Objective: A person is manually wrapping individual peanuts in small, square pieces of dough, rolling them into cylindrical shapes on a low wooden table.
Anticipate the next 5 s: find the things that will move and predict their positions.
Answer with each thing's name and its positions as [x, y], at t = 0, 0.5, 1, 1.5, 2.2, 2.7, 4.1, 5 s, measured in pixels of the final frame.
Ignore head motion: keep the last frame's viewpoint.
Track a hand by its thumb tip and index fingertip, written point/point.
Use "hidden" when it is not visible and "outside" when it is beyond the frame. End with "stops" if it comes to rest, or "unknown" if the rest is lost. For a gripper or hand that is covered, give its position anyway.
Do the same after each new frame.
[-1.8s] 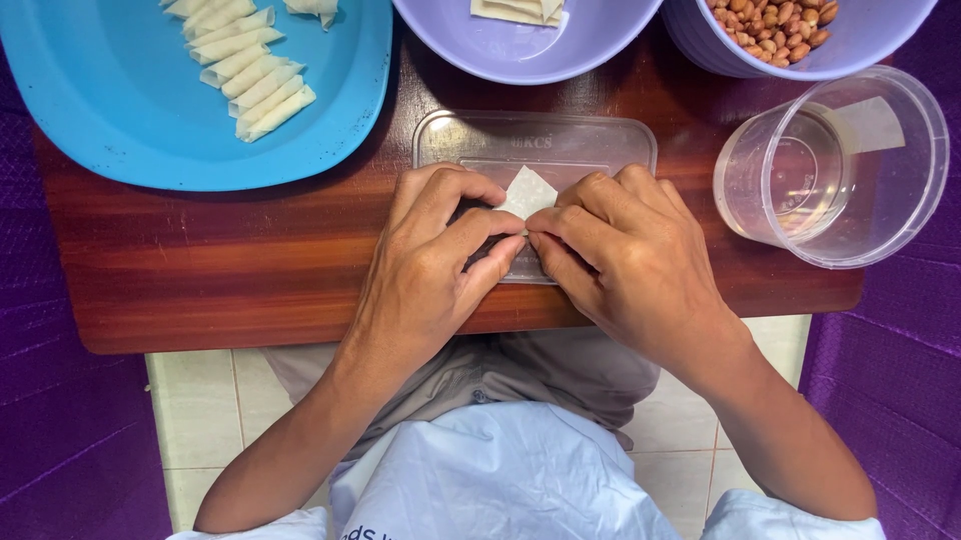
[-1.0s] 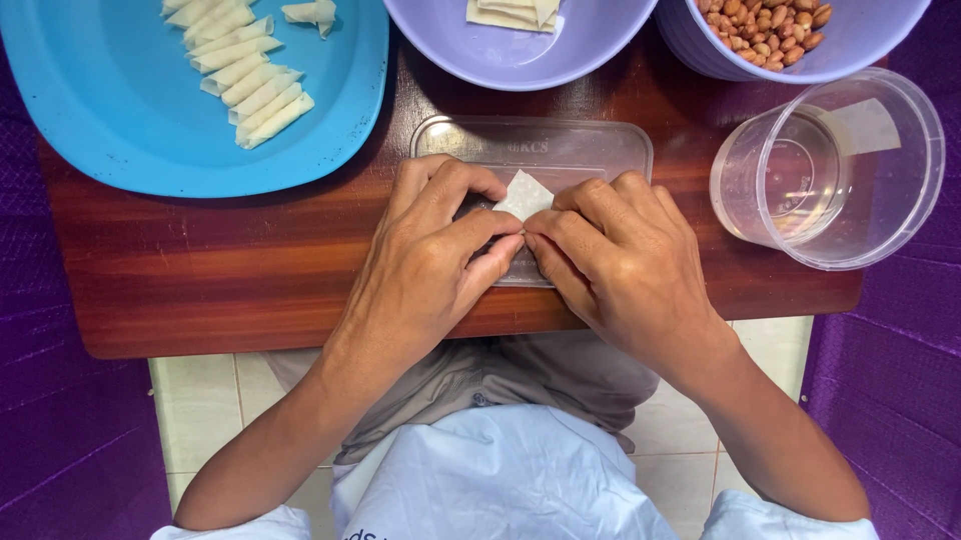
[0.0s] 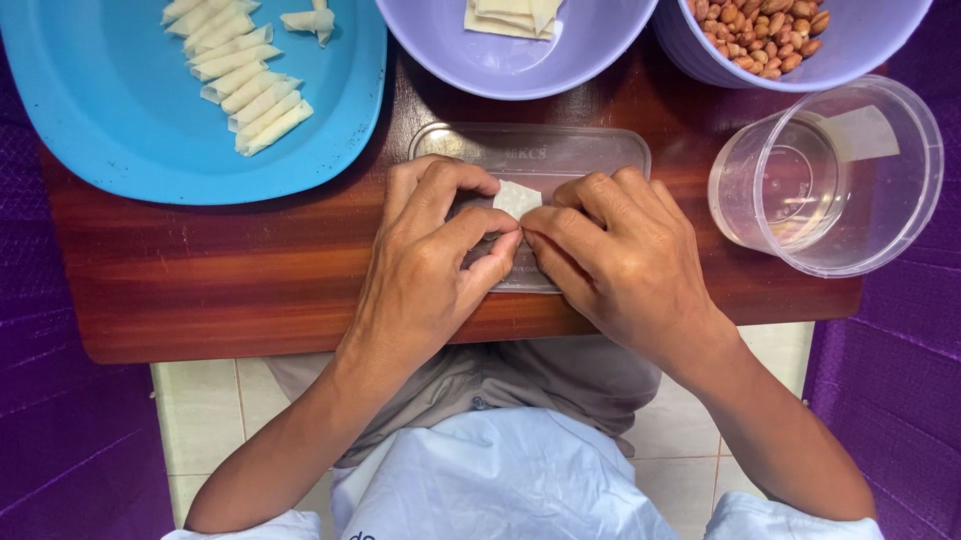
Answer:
small square dough wrapper: [517, 202] [516, 201] [510, 203] [500, 207] [496, 215] [488, 219] [617, 240] [745, 234]
left hand: [514, 240]/[509, 230] [509, 233]/[510, 222] [506, 230]/[504, 217] [499, 234]/[496, 220] [499, 235]/[496, 221] [490, 236]/[486, 210] [624, 268]/[618, 253] [741, 262]/[744, 246]
right hand: [533, 230]/[531, 219] [536, 233]/[529, 217] [533, 229]/[525, 213] [526, 226]/[521, 206] [518, 225]/[517, 207] [518, 222]/[511, 204] [744, 266]/[753, 241] [931, 220]/[831, 197]

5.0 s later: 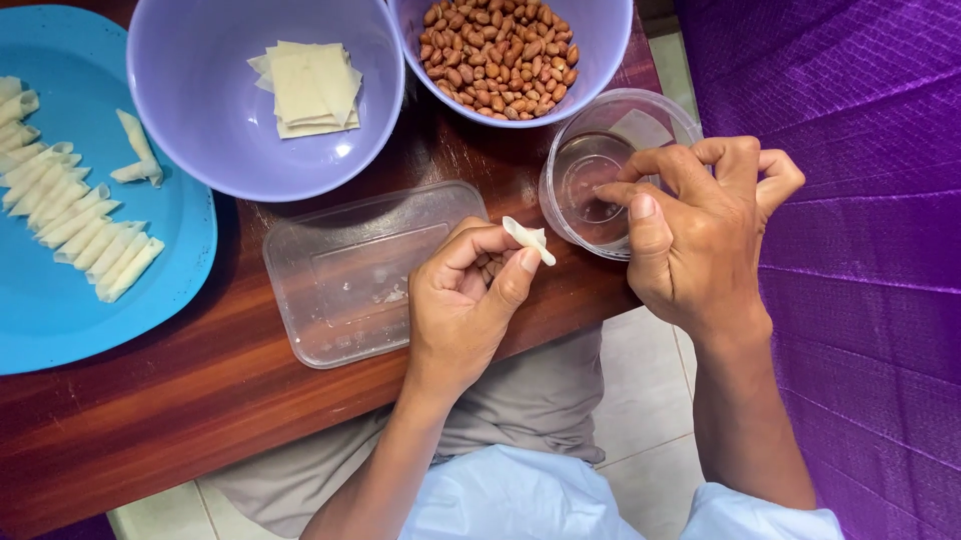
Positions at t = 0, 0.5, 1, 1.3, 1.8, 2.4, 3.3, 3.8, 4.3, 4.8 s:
small square dough wrapper: [529, 240] [531, 241] [529, 238] [540, 249] [536, 247] [520, 252] [430, 303] outside hidden hidden
left hand: [534, 263]/[534, 250] [535, 264]/[535, 251] [530, 263]/[536, 247] [541, 275]/[540, 261] [537, 272]/[538, 251] [534, 277]/[531, 259] [430, 346]/[398, 332] outside outside outside
right hand: [636, 187]/[593, 189] [652, 191]/[598, 188] [641, 271]/[592, 254] [598, 281]/[552, 239] [618, 288]/[586, 242] [563, 293]/[576, 239] [468, 328]/[466, 231] [29, 248]/outside [62, 151]/outside [65, 106]/outside

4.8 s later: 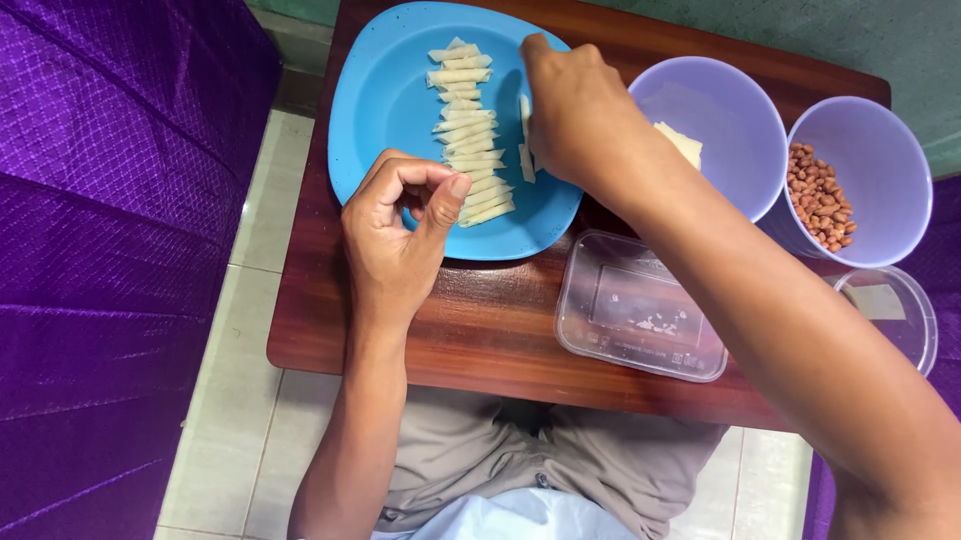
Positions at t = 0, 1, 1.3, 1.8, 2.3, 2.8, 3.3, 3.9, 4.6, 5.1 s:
small square dough wrapper: hidden hidden hidden hidden hidden [699, 193] [766, 217] [775, 215] stops
left hand: [471, 184]/[455, 194] [472, 182]/[455, 192] [480, 186]/[461, 192] [563, 216]/[547, 200] [672, 180]/[701, 168] [677, 182]/[682, 175] [752, 226]/[764, 213] [756, 215]/[796, 158] [760, 219]/[797, 141] [757, 219]/[800, 148]
right hand: [554, 113]/[544, 62] [531, 103]/[509, 39] [534, 110]/[512, 39] [801, 146]/[813, 148] [783, 220]/[796, 169] [793, 214]/[816, 160] [789, 222]/[828, 169] [770, 234]/[820, 187] [774, 221]/[842, 193] [785, 223]/[843, 192]

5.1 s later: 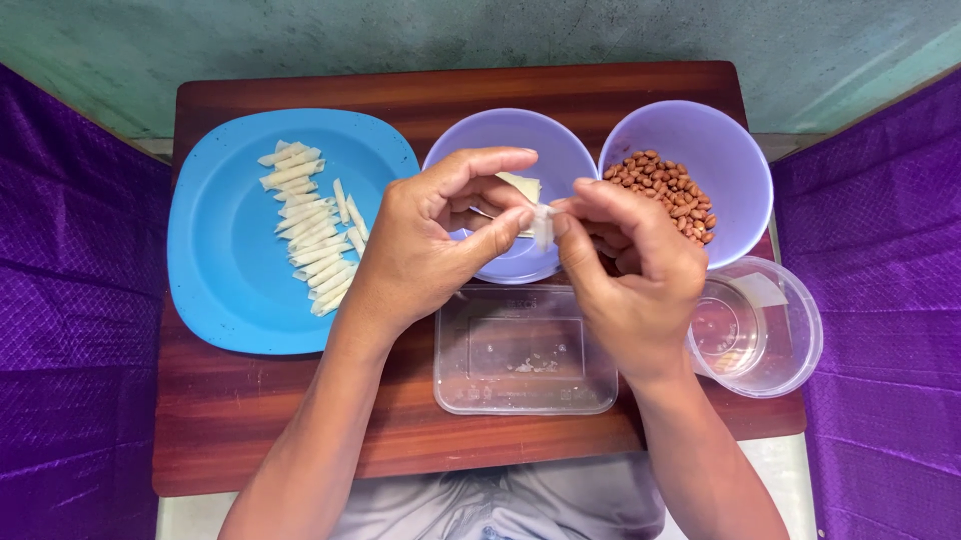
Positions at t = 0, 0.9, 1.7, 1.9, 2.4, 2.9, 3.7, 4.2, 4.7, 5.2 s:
small square dough wrapper: [542, 224] [572, 207] [548, 212] [545, 210] [561, 207] [546, 211] [539, 235] [531, 252] [532, 338] [518, 325]
left hand: [527, 230]/[532, 162] [530, 223]/[540, 178] [533, 219]/[539, 185] [534, 223]/[541, 187] [533, 229]/[535, 214] [535, 230]/[533, 215] [534, 230]/[533, 218] [531, 233]/[538, 188] [479, 341]/[483, 311] [503, 350]/[503, 326]
right hand: [559, 226]/[584, 188] [586, 215]/[608, 184] [551, 224]/[575, 187] [550, 227]/[573, 187] [577, 216]/[600, 175] [552, 230]/[575, 184] [541, 242]/[568, 184] [542, 251]/[566, 189] [553, 344]/[538, 311] [550, 353]/[541, 329]

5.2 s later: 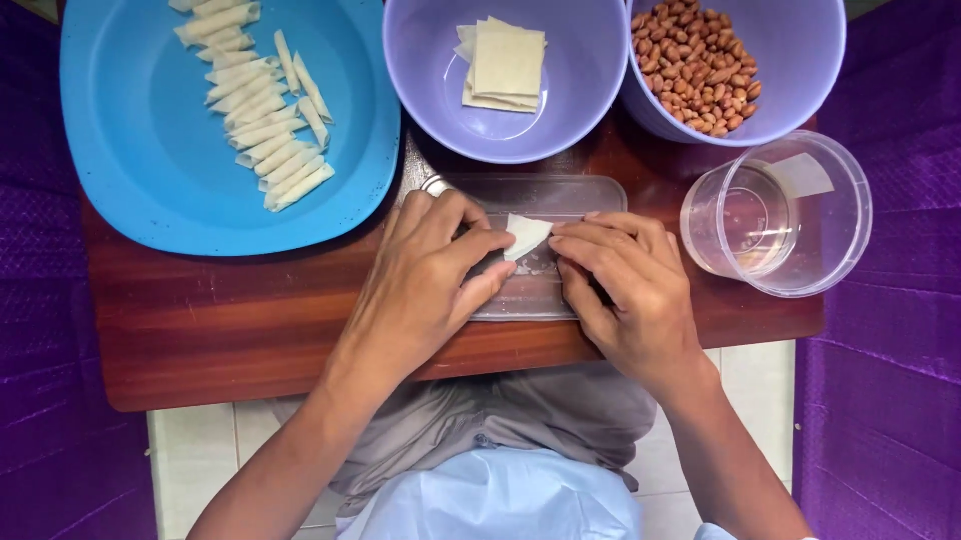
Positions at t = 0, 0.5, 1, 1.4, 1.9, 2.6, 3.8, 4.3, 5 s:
small square dough wrapper: [524, 235] [524, 238] [498, 265] [498, 265] hidden hidden hidden hidden hidden
left hand: [508, 268]/[508, 240] [517, 260]/[510, 250] [625, 157]/[641, 115] [641, 126]/[657, 86] [639, 121]/[650, 87] [635, 128]/[650, 95] [643, 130]/[658, 98] [653, 132]/[663, 101] [655, 134]/[661, 108]
right hand: [563, 270]/[555, 243] [568, 270]/[552, 232] [703, 129]/[694, 56] [731, 19]/outside [778, 18]/outside [757, 81]/[733, 63] [711, 101]/[715, 116] [688, 123]/[687, 132] [717, 79]/[680, 58]

